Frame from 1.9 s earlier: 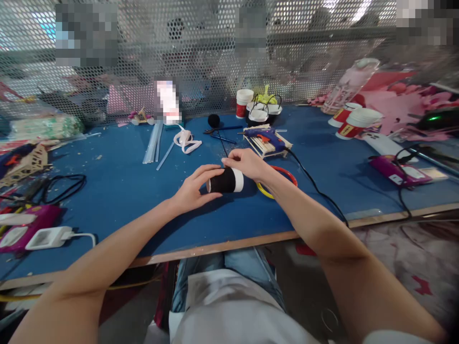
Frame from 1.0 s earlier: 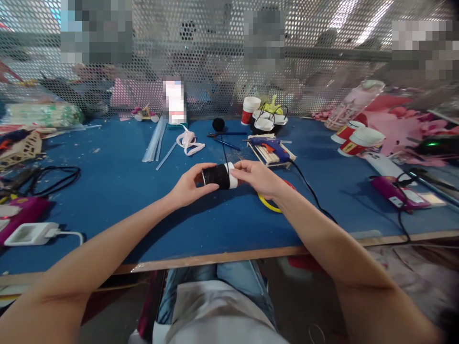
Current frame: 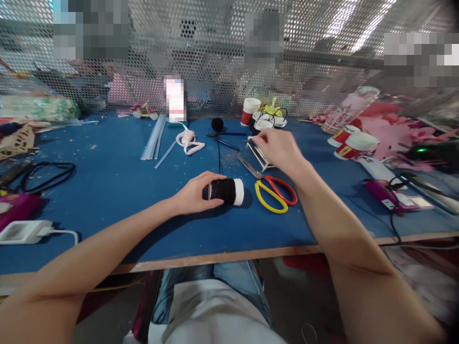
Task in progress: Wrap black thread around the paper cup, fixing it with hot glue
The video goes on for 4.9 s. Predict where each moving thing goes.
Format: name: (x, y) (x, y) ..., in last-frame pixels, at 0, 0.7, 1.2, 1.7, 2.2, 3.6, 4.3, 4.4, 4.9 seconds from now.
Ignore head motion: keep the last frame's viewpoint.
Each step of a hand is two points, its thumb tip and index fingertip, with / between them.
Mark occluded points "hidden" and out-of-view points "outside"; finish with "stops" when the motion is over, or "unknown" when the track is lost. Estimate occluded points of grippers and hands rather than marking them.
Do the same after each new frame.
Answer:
paper cup wrapped in black thread: (227, 192) (224, 188) (221, 184) (217, 182) (217, 182) (218, 183) (218, 184) stops
blue hot glue gun: (271, 145) (279, 134) (269, 147) (270, 169) (266, 176) (267, 179) (267, 176) (267, 175) (262, 171)
left hand: (222, 202)/(227, 180) (219, 198)/(224, 176) (216, 195)/(222, 173) (215, 190)/(217, 169) (215, 190)/(216, 169) (215, 192)/(218, 171) (214, 194)/(219, 172) stops
right hand: (254, 139)/(256, 144) (282, 149)/(288, 144) (263, 166)/(262, 162) (260, 180)/(262, 180) (261, 185)/(264, 191) (263, 187)/(268, 196) (264, 187)/(268, 196) (264, 184)/(266, 192) (257, 182)/(275, 192)

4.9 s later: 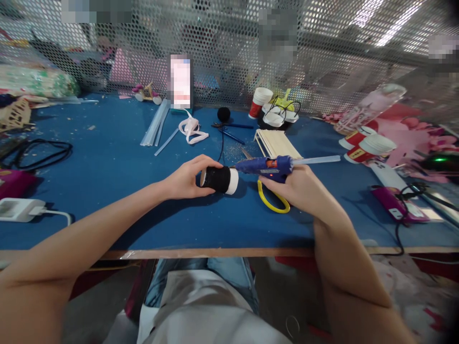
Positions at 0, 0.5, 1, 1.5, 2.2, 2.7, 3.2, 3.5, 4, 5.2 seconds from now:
paper cup wrapped in black thread: (220, 180) (218, 177) (220, 180) (220, 179) (218, 176) (218, 175) (219, 175) (218, 174) (220, 170) (227, 182)
blue hot glue gun: (269, 167) (272, 172) (269, 164) (271, 167) (271, 173) (274, 171) (275, 171) (276, 171) (290, 131) (285, 147)
black thread strand: (222, 149) (222, 149) (222, 149) (222, 149) (222, 149) (222, 149) (222, 149) (222, 149) (222, 149) (243, 163)
left hand: (212, 189)/(223, 168) (213, 187)/(221, 165) (213, 190)/(224, 168) (213, 189)/(223, 167) (214, 184)/(219, 163) (215, 184)/(218, 163) (216, 182)/(218, 163) (216, 182)/(217, 163) (216, 181)/(217, 159) (221, 191)/(220, 168)
right hand: (261, 178)/(280, 190) (267, 182)/(271, 192) (261, 175)/(278, 183) (262, 178)/(271, 185) (263, 185)/(278, 196) (265, 182)/(268, 185) (265, 184)/(271, 190) (266, 184)/(270, 187) (287, 137)/(294, 151) (245, 145)/(244, 155)

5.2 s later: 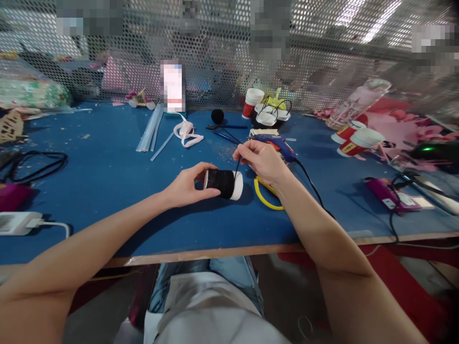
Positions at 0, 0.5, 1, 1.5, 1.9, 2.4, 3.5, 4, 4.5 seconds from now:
paper cup wrapped in black thread: (224, 183) (226, 188) (228, 188) (228, 184) (229, 185) (219, 171) (224, 186) (225, 192) (217, 177)
black thread strand: (237, 163) (238, 165) (236, 165) (234, 155) (233, 155) (221, 144) (231, 167) (220, 160) (220, 153)
left hand: (218, 192)/(216, 170) (219, 198)/(220, 174) (219, 203)/(223, 174) (218, 203)/(223, 173) (219, 202)/(224, 174) (214, 185)/(213, 162) (219, 199)/(224, 175) (220, 204)/(229, 174) (214, 191)/(219, 164)
right hand: (238, 146)/(238, 155) (235, 148)/(237, 157) (231, 156)/(233, 166) (229, 158)/(233, 167) (228, 160)/(234, 169) (236, 149)/(236, 167) (234, 152)/(221, 156) (229, 158)/(215, 166) (242, 147)/(237, 156)

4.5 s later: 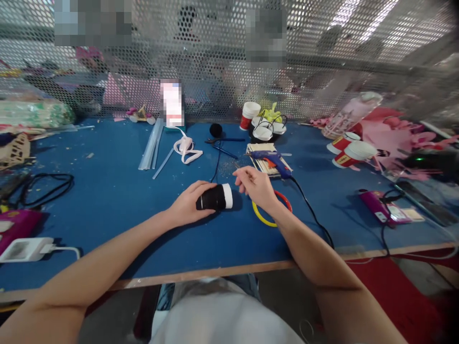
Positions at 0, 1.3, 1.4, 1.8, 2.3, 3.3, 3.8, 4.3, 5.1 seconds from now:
paper cup wrapped in black thread: (216, 198) (217, 175) stops
blue hot glue gun: (275, 161) (262, 148) (259, 151) (254, 155) (256, 165) (255, 173) stops
left hand: (213, 211)/(218, 185) (214, 185)/(218, 165) (215, 186)/(218, 166) (216, 184)/(219, 165) (213, 183)/(217, 163) (213, 178)/(215, 162) (213, 178)/(215, 162) (213, 178)/(215, 161) (212, 182)/(220, 163)
right hand: (239, 171)/(235, 177) (260, 161)/(264, 161) (253, 164)/(254, 164) (247, 165)/(246, 170) (249, 171)/(249, 172) (248, 181)/(254, 184) stops

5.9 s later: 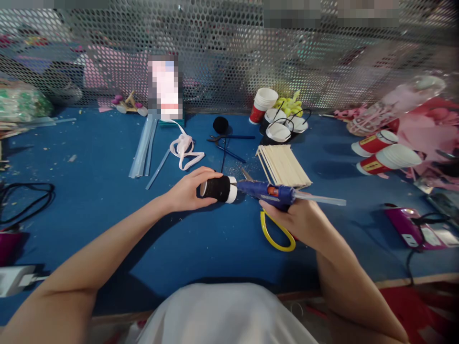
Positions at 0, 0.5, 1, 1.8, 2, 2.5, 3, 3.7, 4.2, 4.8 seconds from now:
blue hot glue gun: (270, 192) (269, 198) (268, 199) (268, 198) (270, 196) (269, 191) (272, 188) (274, 195) (283, 177) (290, 164)

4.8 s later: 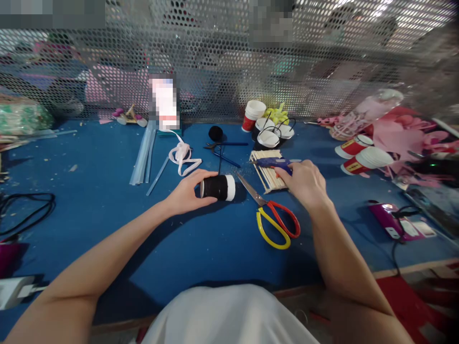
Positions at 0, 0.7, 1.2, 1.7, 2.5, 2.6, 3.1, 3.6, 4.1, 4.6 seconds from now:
paper cup wrapped in black thread: (218, 188) (222, 192) (225, 198) (227, 199) (229, 198) (228, 195) (222, 188) stops
black thread strand: (220, 162) (220, 162) (237, 181) (234, 178) (230, 176) (223, 164) stops
left hand: (215, 198)/(219, 175) (219, 206)/(222, 172) (221, 209)/(225, 184) (220, 213)/(226, 185) (222, 214)/(229, 187) (222, 211)/(228, 185) (220, 200)/(219, 176) (221, 199)/(222, 177) stops
right hand: (278, 167)/(287, 168) (230, 181)/(234, 184) (236, 174)/(235, 170) (234, 176)/(233, 174) (232, 178)/(231, 174) (234, 172)/(234, 165) (230, 203)/(226, 193) (229, 201)/(229, 198) (232, 192)/(229, 192) (236, 185)/(231, 185)

